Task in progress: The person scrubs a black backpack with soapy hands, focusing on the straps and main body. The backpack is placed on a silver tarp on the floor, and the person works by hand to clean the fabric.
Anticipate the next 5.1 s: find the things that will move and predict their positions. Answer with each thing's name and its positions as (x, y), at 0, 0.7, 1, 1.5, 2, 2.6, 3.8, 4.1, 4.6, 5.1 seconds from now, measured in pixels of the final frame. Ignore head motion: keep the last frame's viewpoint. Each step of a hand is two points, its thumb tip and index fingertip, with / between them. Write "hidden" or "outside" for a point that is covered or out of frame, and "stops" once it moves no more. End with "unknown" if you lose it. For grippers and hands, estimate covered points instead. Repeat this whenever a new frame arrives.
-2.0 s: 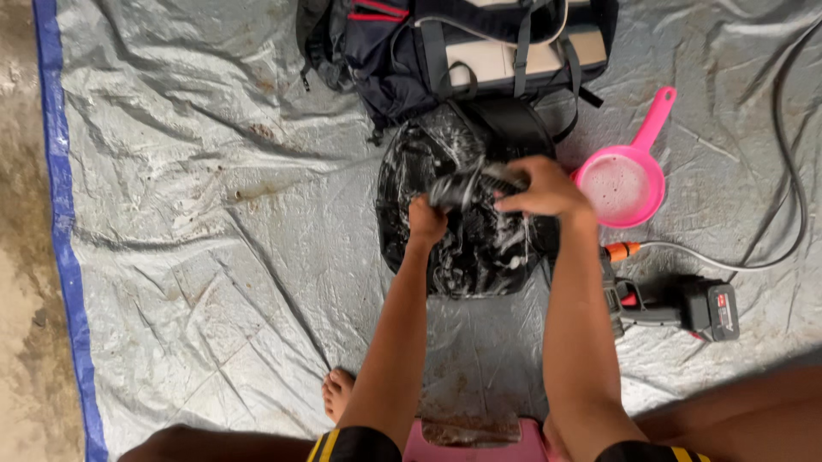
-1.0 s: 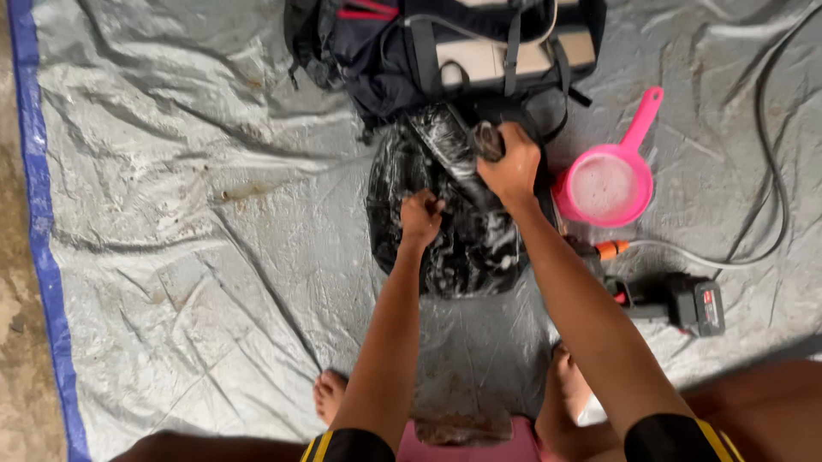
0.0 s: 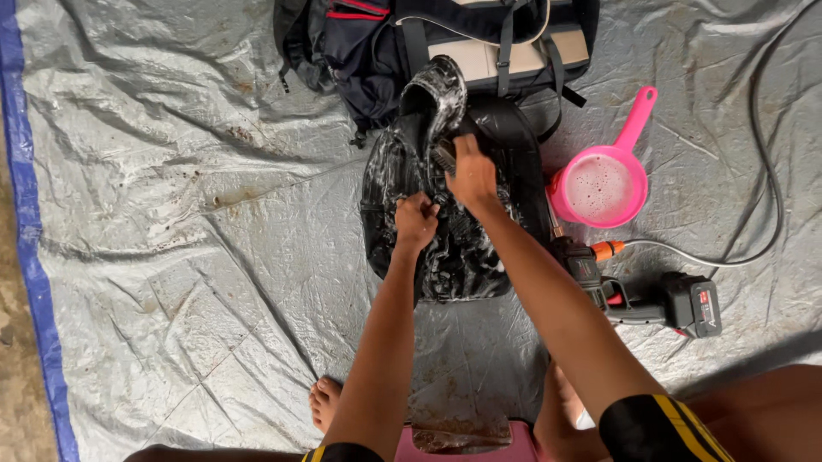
small dark scrub brush: (448, 155) (586, 152) (585, 167) (445, 207) (429, 236) (437, 227) (435, 253) (448, 212) (437, 247) (442, 241)
left hand: (436, 204)/(428, 208) (447, 200)/(434, 207) (450, 194)/(429, 187) (437, 222)/(425, 208) (412, 240)/(420, 219) (422, 235)/(425, 213) (426, 240)/(432, 204) (426, 243)/(424, 216) (418, 242)/(430, 206) (419, 235)/(437, 199)
right hand: (449, 172)/(455, 141) (570, 163)/(594, 150) (578, 185)/(593, 163) (454, 210)/(433, 193) (427, 247)/(413, 231) (433, 236)/(420, 216) (429, 283)/(420, 250) (430, 232)/(435, 193) (423, 273)/(422, 242) (430, 271)/(426, 237)

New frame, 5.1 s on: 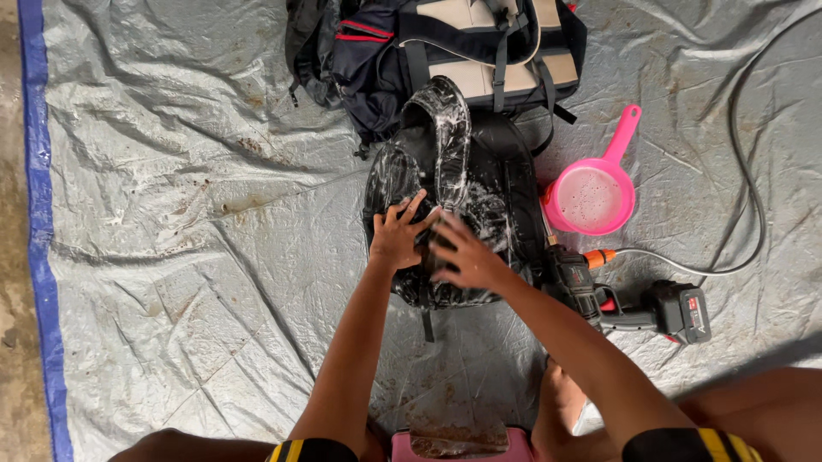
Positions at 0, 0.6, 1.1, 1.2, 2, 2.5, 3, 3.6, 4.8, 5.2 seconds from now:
small dark scrub brush: (442, 253) (449, 206) (445, 202) (440, 215) (445, 254) (433, 226) (447, 233) (442, 226) (430, 289) (427, 294)
left hand: (420, 246)/(438, 212) (427, 248)/(434, 215) (429, 247)/(428, 219) (429, 246)/(429, 220) (420, 237)/(441, 199) (415, 220)/(432, 188) (418, 223)/(441, 200) (419, 228)/(438, 200) (433, 229)/(441, 208) (430, 231)/(441, 210)
right hand: (430, 281)/(427, 249) (435, 224)/(442, 194) (433, 218)/(439, 186) (428, 230)/(434, 199) (436, 270)/(435, 233) (424, 244)/(429, 211) (441, 250)/(438, 213) (435, 244)/(438, 212) (422, 314)/(423, 282) (423, 322)/(423, 291)

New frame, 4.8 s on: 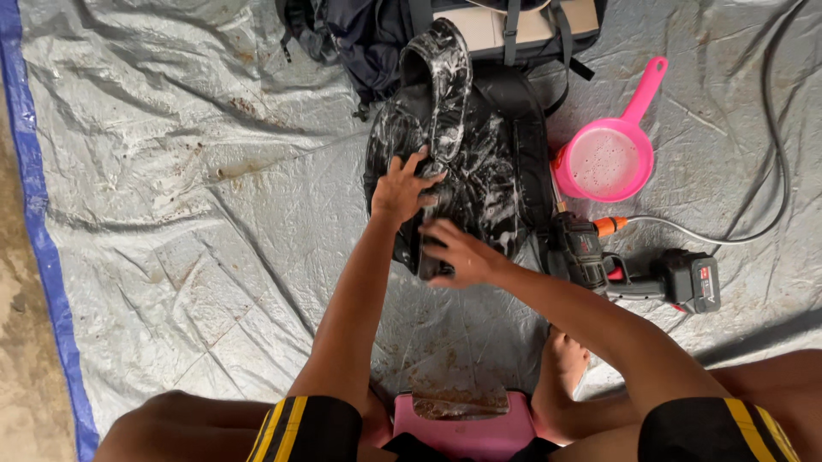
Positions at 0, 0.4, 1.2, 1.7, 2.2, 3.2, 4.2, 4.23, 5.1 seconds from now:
small dark scrub brush: (430, 259) (428, 264) (441, 227) (457, 176) (443, 191) (417, 211) (393, 222) (393, 224) (403, 228)
left hand: (435, 197)/(443, 174) (432, 198)/(443, 176) (422, 211)/(439, 174) (428, 215)/(438, 164) (426, 212)/(438, 164) (394, 193)/(416, 171) (397, 181)/(431, 166) (397, 179)/(431, 166) (397, 195)/(427, 164)
right hand: (422, 284)/(423, 251) (424, 292)/(423, 261) (450, 252)/(429, 201) (434, 192)/(462, 168) (435, 211)/(448, 184) (404, 228)/(408, 179) (386, 227)/(390, 196) (388, 230)/(392, 199) (395, 230)/(392, 208)

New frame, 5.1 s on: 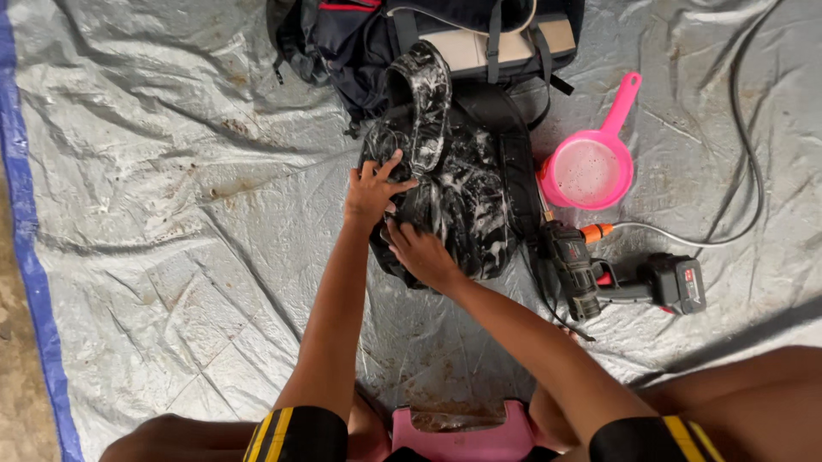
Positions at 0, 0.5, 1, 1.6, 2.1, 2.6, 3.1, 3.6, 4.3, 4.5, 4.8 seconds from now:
small dark scrub brush: (398, 241) (404, 232) (406, 235) (407, 237) (413, 235) (417, 210) (420, 192) (432, 187) (415, 235) (449, 182) (421, 212)
left hand: (391, 209)/(420, 178) (389, 213)/(417, 184) (390, 207)/(415, 180) (390, 209)/(412, 184) (393, 210)/(408, 186) (403, 249)/(397, 194) (403, 250)/(399, 196) (400, 248)/(397, 194) (399, 246)/(401, 194) (402, 245)/(403, 191) (400, 246)/(407, 185)
right hand: (390, 243)/(386, 222) (397, 238)/(396, 223) (393, 246)/(392, 238) (405, 244)/(396, 235) (405, 240)/(401, 232) (409, 220)/(407, 211) (418, 197)/(407, 177) (427, 186)/(429, 163) (409, 242)/(401, 217) (442, 185)/(442, 162) (412, 210)/(413, 190)

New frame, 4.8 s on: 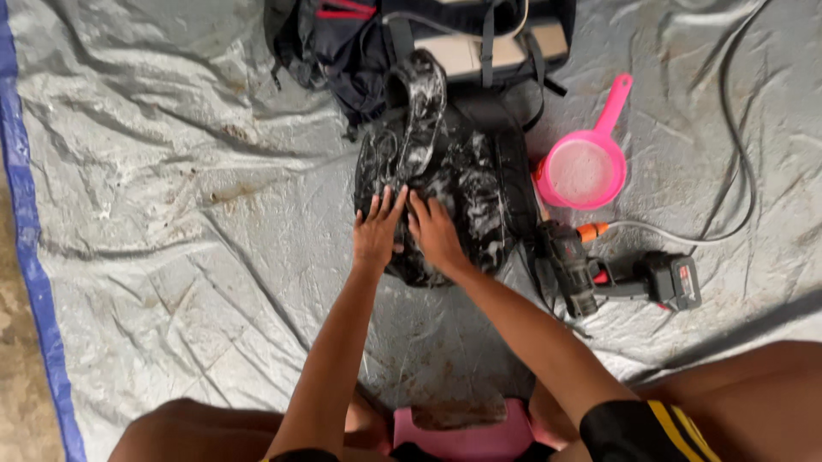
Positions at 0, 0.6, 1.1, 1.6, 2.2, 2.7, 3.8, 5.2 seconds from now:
small dark scrub brush: (420, 214) (429, 222) (475, 222) (480, 214) (482, 190) (445, 171) (577, 158) (459, 229)
left hand: (399, 249)/(405, 188) (400, 248)/(401, 192) (471, 183)/(449, 181) (483, 131)/(473, 132) (439, 126)/(427, 86) (419, 186)/(409, 179) (452, 209)/(431, 161) (429, 230)/(427, 172)
right hand: (411, 213)/(411, 192) (421, 225)/(417, 202) (461, 221)/(465, 197) (459, 215)/(469, 182) (466, 204)/(478, 176) (429, 183)/(442, 149) (563, 170)/(583, 158) (448, 238)/(441, 218)

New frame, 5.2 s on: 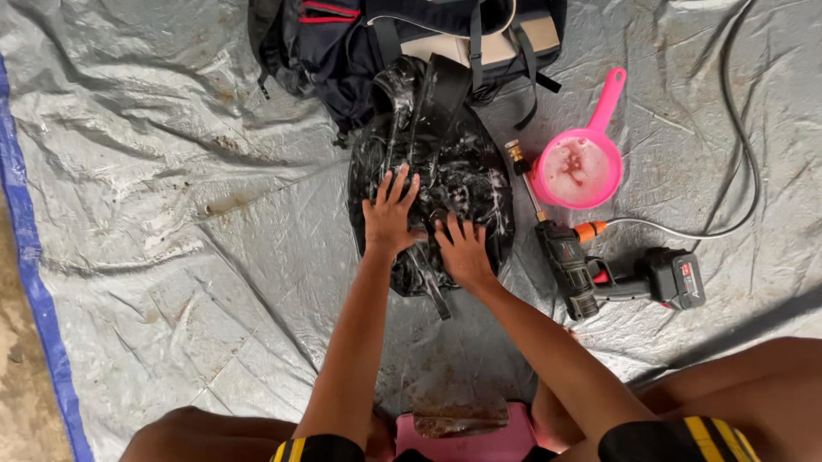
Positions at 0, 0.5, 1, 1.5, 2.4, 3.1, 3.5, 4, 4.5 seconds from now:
left hand: (424, 234)/(419, 176) (421, 232)/(419, 175) (423, 232)/(417, 175) (412, 229)/(415, 172) (416, 237)/(414, 176) (413, 227)/(415, 171) (408, 225)/(415, 169) (418, 236)/(415, 173) (415, 234)/(427, 182)
right hand: (444, 242)/(435, 222) (438, 242)/(439, 221) (440, 253)/(435, 226) (434, 245)/(429, 220) (433, 232)/(431, 211) (431, 227)/(436, 206) (432, 249)/(433, 229) (434, 251)/(436, 228) (440, 227)/(441, 206)

